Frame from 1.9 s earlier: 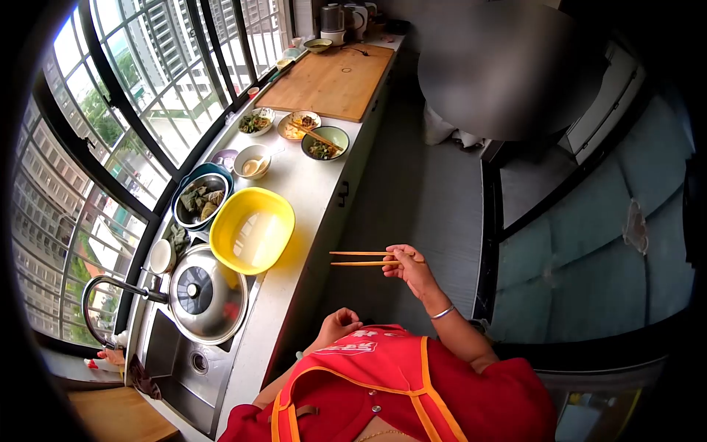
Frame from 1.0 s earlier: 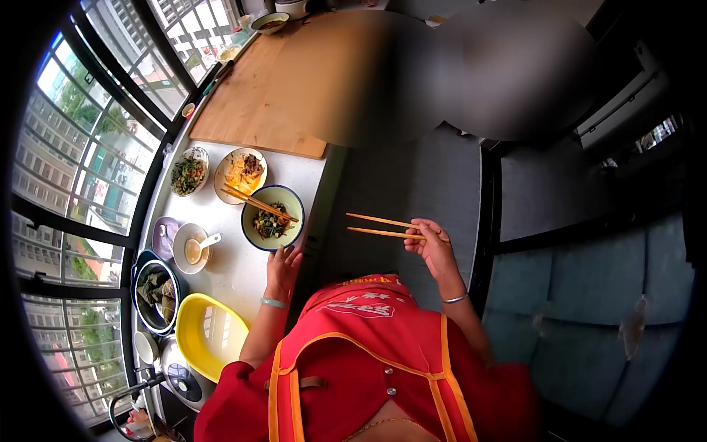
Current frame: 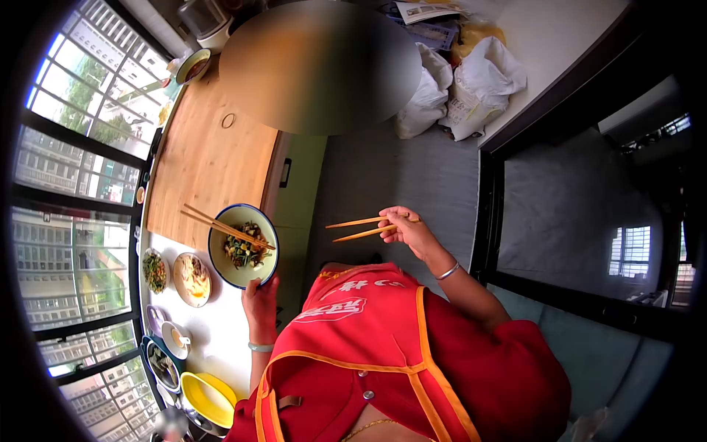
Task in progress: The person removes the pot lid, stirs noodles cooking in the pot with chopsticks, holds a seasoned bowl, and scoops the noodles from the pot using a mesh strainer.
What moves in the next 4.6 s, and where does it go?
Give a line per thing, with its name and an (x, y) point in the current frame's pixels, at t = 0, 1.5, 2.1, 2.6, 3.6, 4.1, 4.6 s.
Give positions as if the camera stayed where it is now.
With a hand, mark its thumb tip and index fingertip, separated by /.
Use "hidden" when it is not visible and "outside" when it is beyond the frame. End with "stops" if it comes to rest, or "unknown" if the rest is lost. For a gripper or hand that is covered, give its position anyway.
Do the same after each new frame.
light wooden chopstick pair: (369, 227) (396, 11) outside outside (250, 58) (248, 77) (251, 52)
blue-rimmed bowl of seasonings: (243, 246) (343, 11) (305, 5) (282, 12) (281, 47) (284, 65) (284, 59)
brown wooden chopstick pair: (228, 228) (334, 7) (293, 4) (269, 12) (270, 50) (274, 70) (273, 66)
black power cord with plug: (239, 51) (239, 51) (239, 51) (239, 51) (239, 51) (235, 59) (252, 35)
left hand: (256, 280)/(256, 268) (344, 27)/(343, 26) (313, 18)/(311, 20) (296, 22)/(292, 25) (300, 46)/(297, 53) (304, 61)/(300, 69) (302, 57)/(297, 61)
right hand: (390, 213)/(382, 215) (408, 6)/(403, 10) outside outside (251, 57)/(251, 60) (249, 76)/(248, 77) (253, 52)/(252, 55)

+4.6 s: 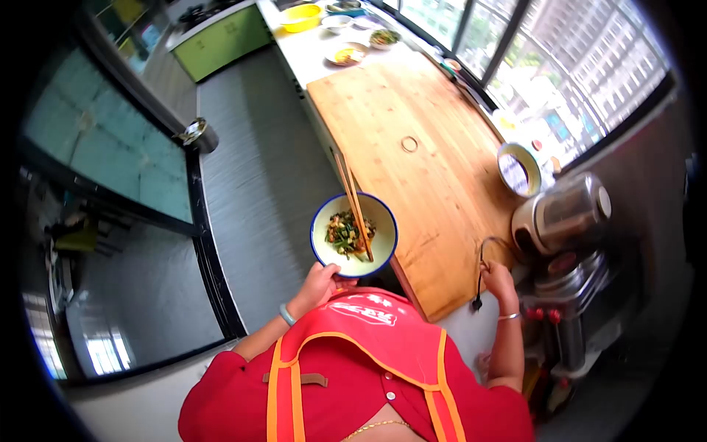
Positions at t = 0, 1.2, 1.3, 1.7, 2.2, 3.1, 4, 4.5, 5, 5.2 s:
light wooden chopstick pair: (486, 266) (245, 128) (243, 117) (249, 56) (225, 31) outside outside outside outside outside
blue-rimmed bowl of seasonings: (353, 234) (214, 169) (208, 156) (203, 100) (196, 58) (220, 16) (233, 1) outside outside outside
brown wooden chopstick pair: (353, 204) (203, 146) (197, 136) (195, 86) (190, 48) (217, 9) outside outside outside outside
left hand: (338, 266)/(347, 259) (208, 191)/(212, 184) (202, 176)/(206, 171) (199, 111)/(203, 111) (194, 63)/(196, 64) (215, 20)/(217, 22) (226, 4)/(229, 4) outside outside outside
right hand: (481, 267)/(483, 266) (240, 125)/(244, 128) (238, 115)/(240, 118) (240, 51)/(242, 55) (223, 24)/(227, 29) outside outside outside outside outside

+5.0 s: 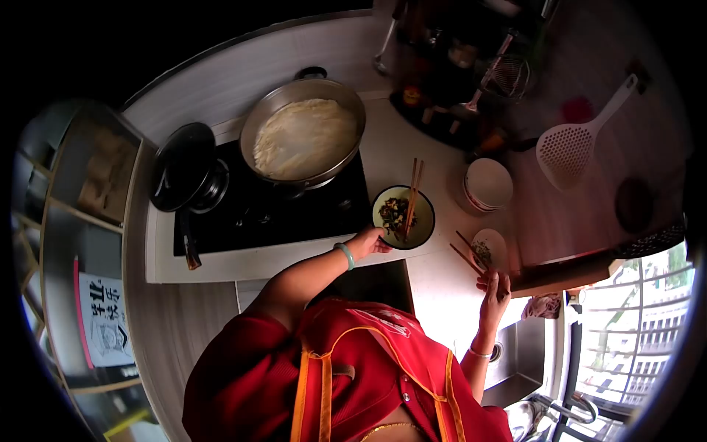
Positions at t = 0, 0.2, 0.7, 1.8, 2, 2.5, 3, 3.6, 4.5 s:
light wooden chopstick pair: (474, 259) (476, 267) (381, 169) (338, 116) (329, 112) (271, 132) (307, 154) (317, 148) (282, 128)
left hand: (385, 233)/(391, 233) (385, 222)/(389, 225) (341, 253)/(349, 248) (229, 247)/(232, 247) (230, 239)/(237, 242) (236, 236)/(233, 234) (244, 247)/(238, 244) (241, 246)/(242, 243) (244, 243)/(244, 239)
right hand: (496, 272)/(489, 269) (496, 280)/(490, 276) (448, 184)/(428, 186) (343, 104)/(344, 106) (330, 101)/(329, 102) (276, 125)/(278, 128) (315, 123)/(318, 140) (327, 124)/(322, 135) (285, 118)/(286, 121)

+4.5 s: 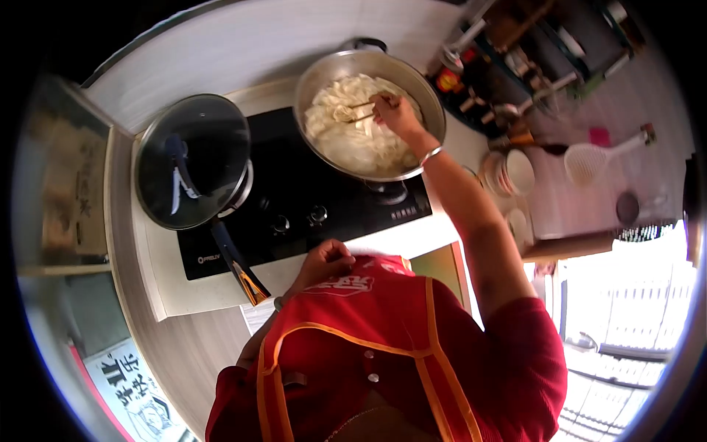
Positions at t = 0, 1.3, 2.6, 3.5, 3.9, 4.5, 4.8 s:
light wooden chopstick pair: (367, 110) (370, 143) (347, 104) (445, 130) (415, 99) (368, 137) (411, 148)
left hand: (352, 260)/(347, 254) (363, 265)/(356, 260) (364, 260)/(359, 255) (364, 261)/(361, 259) (357, 259)/(357, 257) (358, 264)/(353, 260) (360, 269)/(357, 265)
right hand: (376, 99)/(371, 102) (383, 137)/(376, 138) (373, 82)/(364, 93) (460, 110)/(452, 115) (418, 86)/(412, 89) (378, 135)/(372, 135) (435, 131)/(427, 138)

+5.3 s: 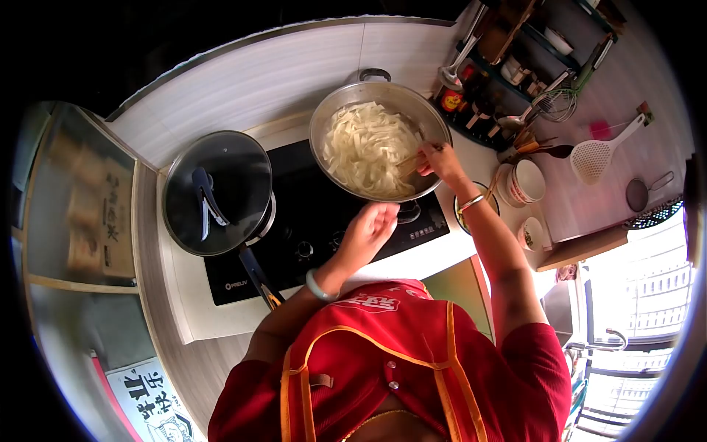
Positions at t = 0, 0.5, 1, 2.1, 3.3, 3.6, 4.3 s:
light wooden chopstick pair: (415, 159) (377, 116) hidden (513, 242) (553, 379) (552, 385) (554, 326)
left hand: (395, 225)/(396, 210) (375, 127)/(375, 93) (404, 126)/(404, 105) (497, 267)/(520, 235) (543, 395)/(545, 392) (542, 401)/(545, 399) (550, 356)/(549, 355)
right hand: (423, 144)/(419, 152) (382, 94)/(375, 103) (402, 111)/(401, 110) (522, 248)/(519, 242) (552, 385)/(555, 379) (554, 390)/(555, 384) (551, 340)/(554, 333)

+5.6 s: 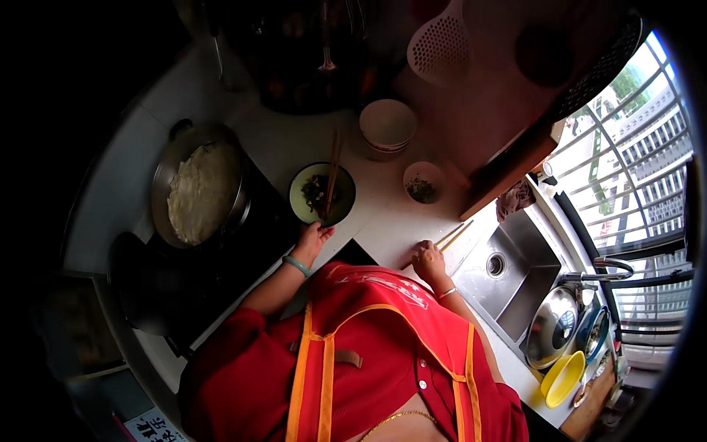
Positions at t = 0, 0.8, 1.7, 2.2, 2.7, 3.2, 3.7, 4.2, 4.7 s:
blue-rimmed bowl of seasonings: (323, 194) (382, 237) (383, 213) stops
brown wooden chopstick pair: (333, 173) (402, 235) (405, 224) stops
left hand: (318, 219)/(324, 219) (354, 251)/(355, 246) (368, 237)/(369, 234) (379, 304)/(381, 303) (334, 340)/(328, 331) (439, 336)/(437, 332) (362, 331)/(359, 323) (424, 346)/(422, 340) (368, 335)/(363, 333)
right hand: (415, 257)/(417, 251) (438, 218)/(433, 217) (426, 248)/(417, 244) (403, 311)/(393, 305) (434, 351)/(429, 348) (421, 358)/(409, 348) (437, 362)/(440, 352) (424, 359)/(409, 356) (429, 348)/(429, 340)

